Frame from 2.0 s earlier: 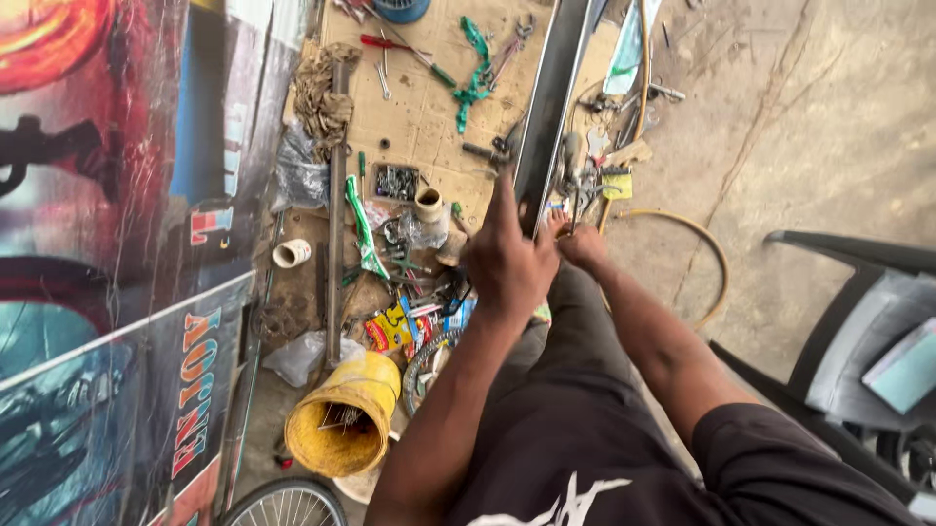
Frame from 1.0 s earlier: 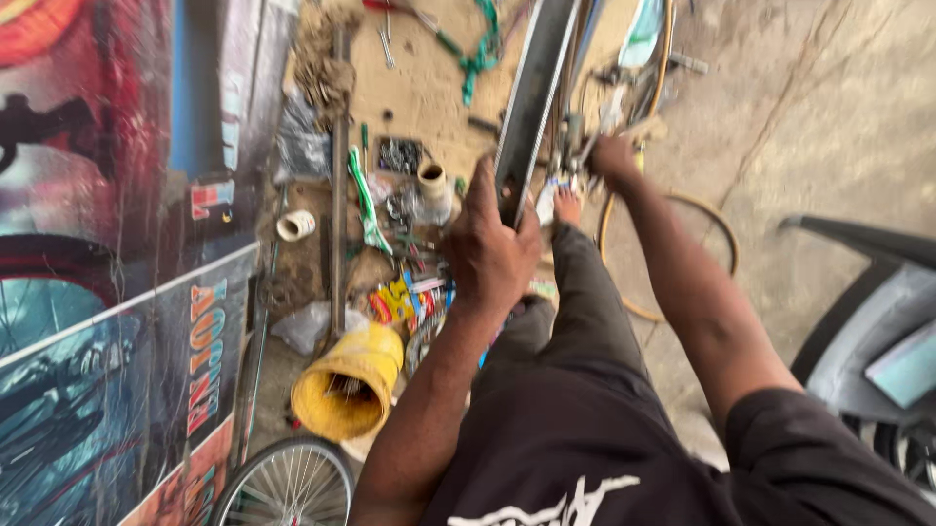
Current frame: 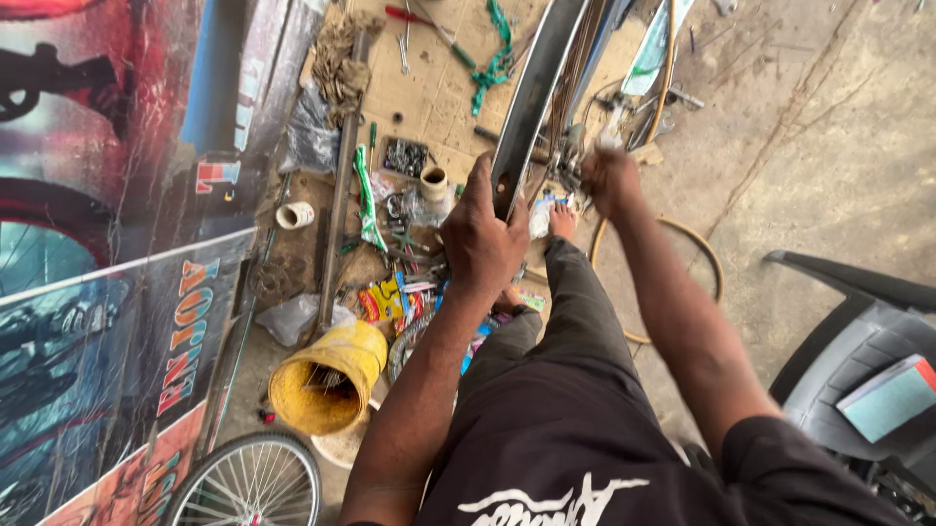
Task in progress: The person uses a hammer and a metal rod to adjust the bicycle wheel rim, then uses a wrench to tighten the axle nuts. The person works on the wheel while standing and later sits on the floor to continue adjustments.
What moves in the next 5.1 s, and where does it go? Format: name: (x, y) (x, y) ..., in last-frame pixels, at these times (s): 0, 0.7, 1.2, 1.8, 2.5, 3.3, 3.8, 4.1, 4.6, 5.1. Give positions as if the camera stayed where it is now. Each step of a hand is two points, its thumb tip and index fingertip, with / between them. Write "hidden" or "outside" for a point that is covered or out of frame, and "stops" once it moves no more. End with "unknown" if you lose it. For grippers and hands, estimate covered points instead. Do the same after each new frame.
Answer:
silver double-ended ring wrench: (603, 149) (623, 157) (556, 163) (503, 168) (509, 162) (487, 188) (472, 197) (472, 190) hidden hidden
bare spoked bicycle wheel rim: (537, 110) (534, 120) (522, 147) (538, 141) (536, 152) (536, 141) (528, 153) (525, 149) (518, 119) (514, 103)
left hand: (518, 194)/(484, 149) (529, 216)/(490, 174) (429, 229)/(424, 222) (505, 177)/(504, 155) (506, 169)/(511, 171) (475, 212)/(479, 227) (464, 221)/(454, 217) (423, 218)/(431, 232) (496, 37)/(489, 64) outside/(547, 3)
right hand: (590, 131)/(581, 144) (617, 183)/(613, 172) (534, 244)/(542, 221) (529, 237)/(539, 217) (545, 189)/(549, 155) (517, 221)/(530, 189) (503, 226)/(526, 185) (492, 81)/(522, 79) (477, 204)/(494, 204) (449, 243)/(468, 252)

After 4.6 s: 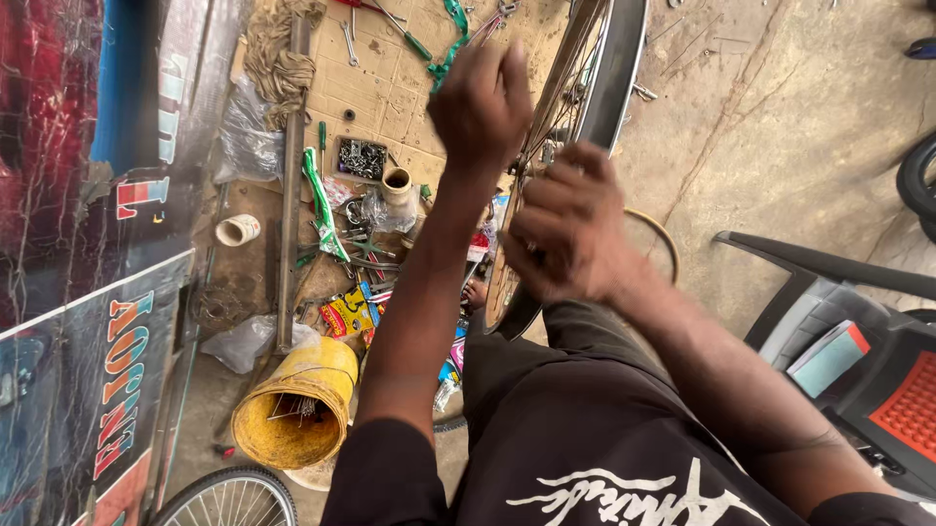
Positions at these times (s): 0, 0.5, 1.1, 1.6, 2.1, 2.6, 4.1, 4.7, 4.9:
silver double-ended ring wrench: hidden hidden (485, 76) (494, 275) (665, 165) (633, 130) (582, 155) (618, 115) (580, 147)
bare spoked bicycle wheel rim: (567, 153) (563, 134) (587, 113) (602, 150) (597, 152) (572, 144) (587, 136) (600, 118) (594, 121)
left hand: (510, 50)/(499, 79) outside (503, 64)/(490, 61) (527, 299)/(540, 287) (608, 182)/(564, 124) (563, 184)/(518, 133) (573, 196)/(523, 143) (576, 189)/(530, 135) (563, 200)/(523, 152)
right hand: (509, 239)/(533, 241) (483, 285)/(508, 295) (477, 270)/(499, 274) (568, 315)/(564, 271) (638, 184)/(629, 172) (609, 137)/(605, 134) (590, 121)/(579, 136) (659, 35)/(649, 43) (572, 129)/(576, 125)

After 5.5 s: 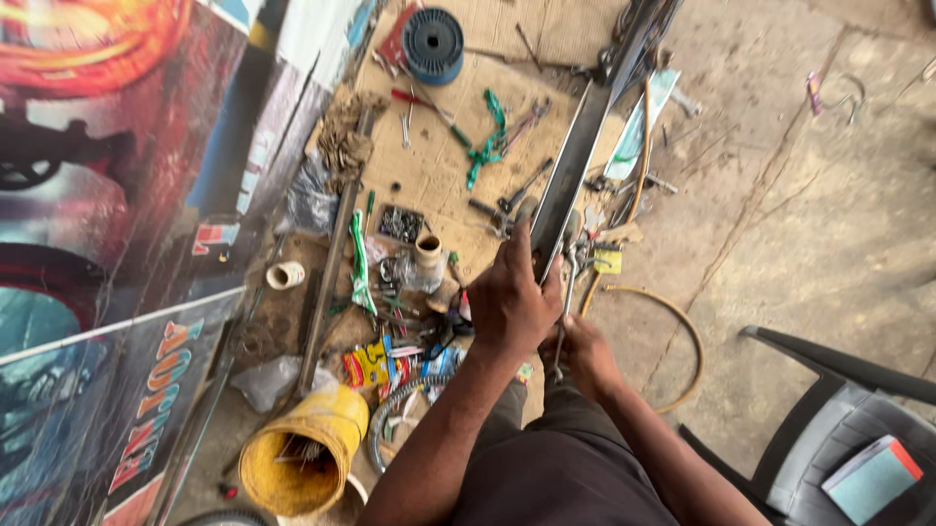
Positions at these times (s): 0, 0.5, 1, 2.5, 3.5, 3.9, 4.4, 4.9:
silver double-ended ring wrench: (565, 317) (557, 327) (561, 296) (536, 313) (493, 238) hidden hidden hidden
bare spoked bicycle wheel rim: (567, 190) (567, 188) (562, 192) (544, 228) (544, 228) (544, 228) (533, 237) (526, 246)
left hand: (555, 262)/(520, 214) (552, 264)/(516, 222) (565, 246)/(527, 204) (511, 337)/(533, 322) (496, 244)/(497, 221) (491, 246)/(497, 222) (505, 234)/(506, 226) (500, 240)/(495, 251)
right hand: (565, 317)/(550, 320) (564, 287)/(553, 297) (576, 255)/(552, 268) (530, 330)/(522, 311) (557, 235)/(561, 222) (577, 241)/(587, 224) (484, 209)/(486, 197) (510, 185)/(492, 178)

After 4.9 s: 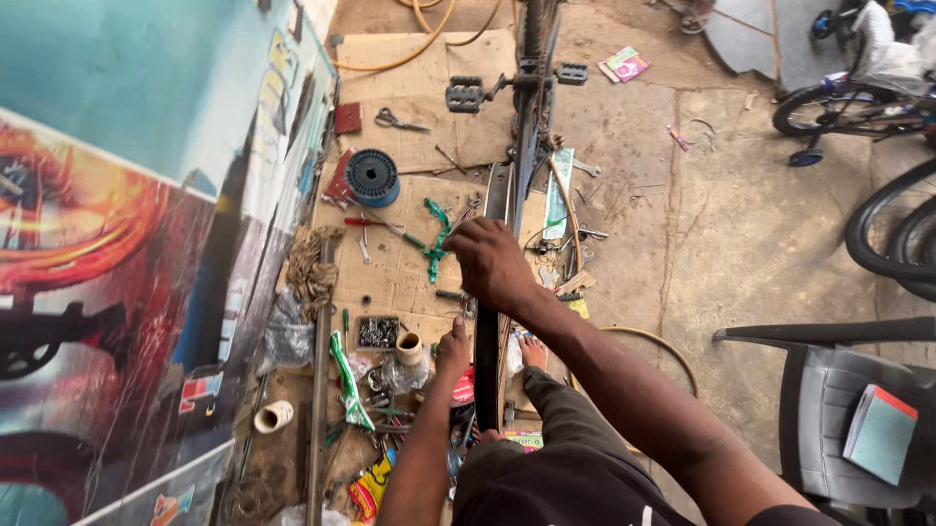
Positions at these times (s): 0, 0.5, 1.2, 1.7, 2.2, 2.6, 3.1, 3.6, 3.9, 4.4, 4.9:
silver double-ended ring wrench: hidden hidden (445, 236) (438, 339) (443, 290) (448, 249) (453, 315) (450, 311) (418, 320) (588, 373) (584, 382)
bare spoked bicycle wheel rim: (493, 300) (490, 296) (491, 295) (494, 292) (492, 286) (492, 286) (492, 286) (492, 286) (492, 286) (496, 293) (489, 280)
left hand: (471, 308)/(470, 322) (460, 240)/(455, 223) (443, 252)/(457, 242) (444, 291)/(455, 297) (462, 277)/(461, 305) (455, 260)/(455, 241) (467, 303)/(471, 309) (448, 318)/(448, 321) (424, 328)/(430, 324) (526, 344)/(492, 317) (501, 412)/(480, 403)
right hand: (462, 251)/(447, 250) (449, 267)/(441, 262) (448, 287)/(438, 274) (484, 271)/(477, 249) (588, 309)/(584, 303) (547, 326)/(542, 324) (566, 344)/(562, 341) (568, 338)/(563, 332) (549, 361)/(539, 353) (592, 334)/(580, 340) (591, 345)/(577, 344)

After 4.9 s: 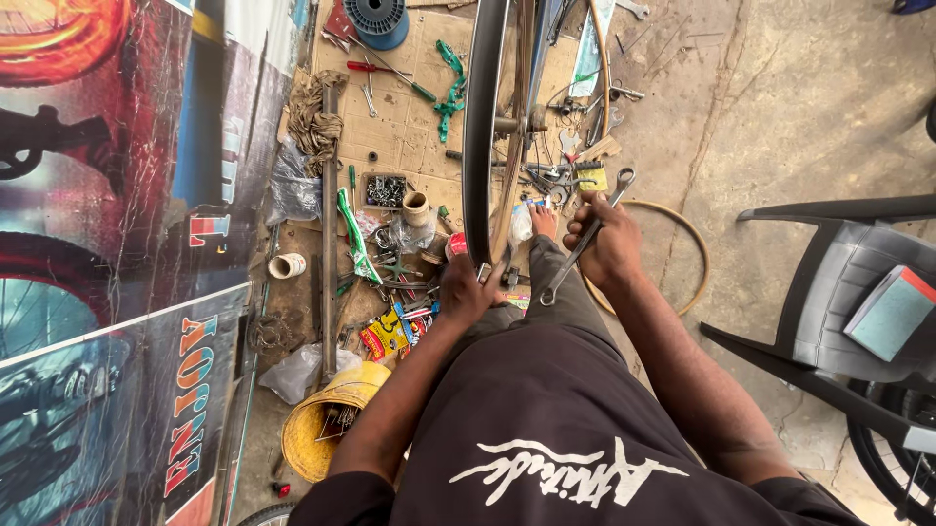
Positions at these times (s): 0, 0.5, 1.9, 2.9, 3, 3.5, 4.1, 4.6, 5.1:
left hand: (499, 262)/(479, 253) (512, 266)/(474, 256) (502, 253)/(483, 251) (500, 217)/(476, 216) (502, 252)/(477, 245) (507, 250)/(475, 240) (502, 189)/(474, 196) (503, 82)/(461, 51) (511, 140)/(483, 146)
right hand: (601, 197)/(586, 196) (609, 186)/(593, 186) (619, 194)/(603, 194) (609, 189)/(592, 189) (609, 190)/(594, 189) (607, 191)/(592, 190) (613, 192)/(598, 191) (620, 191)/(605, 190) (604, 178)/(590, 178)

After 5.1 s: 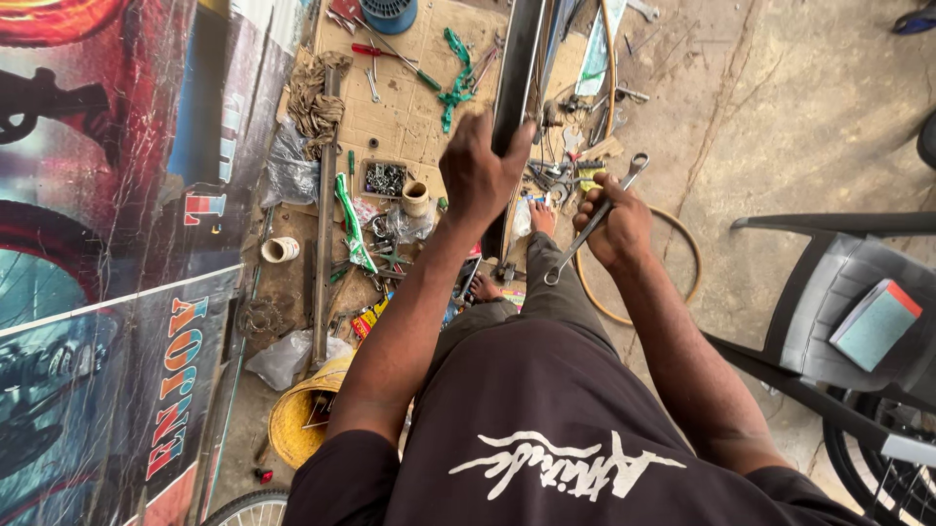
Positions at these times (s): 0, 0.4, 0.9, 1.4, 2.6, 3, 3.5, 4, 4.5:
left hand: (526, 134)/(497, 138) (508, 252)/(489, 248) (521, 165)/(494, 173) (505, 271)/(479, 253) (513, 248)/(491, 242) (502, 211)/(482, 197) (493, 208)/(485, 218) (495, 255)/(491, 248) (491, 237)/(479, 244)

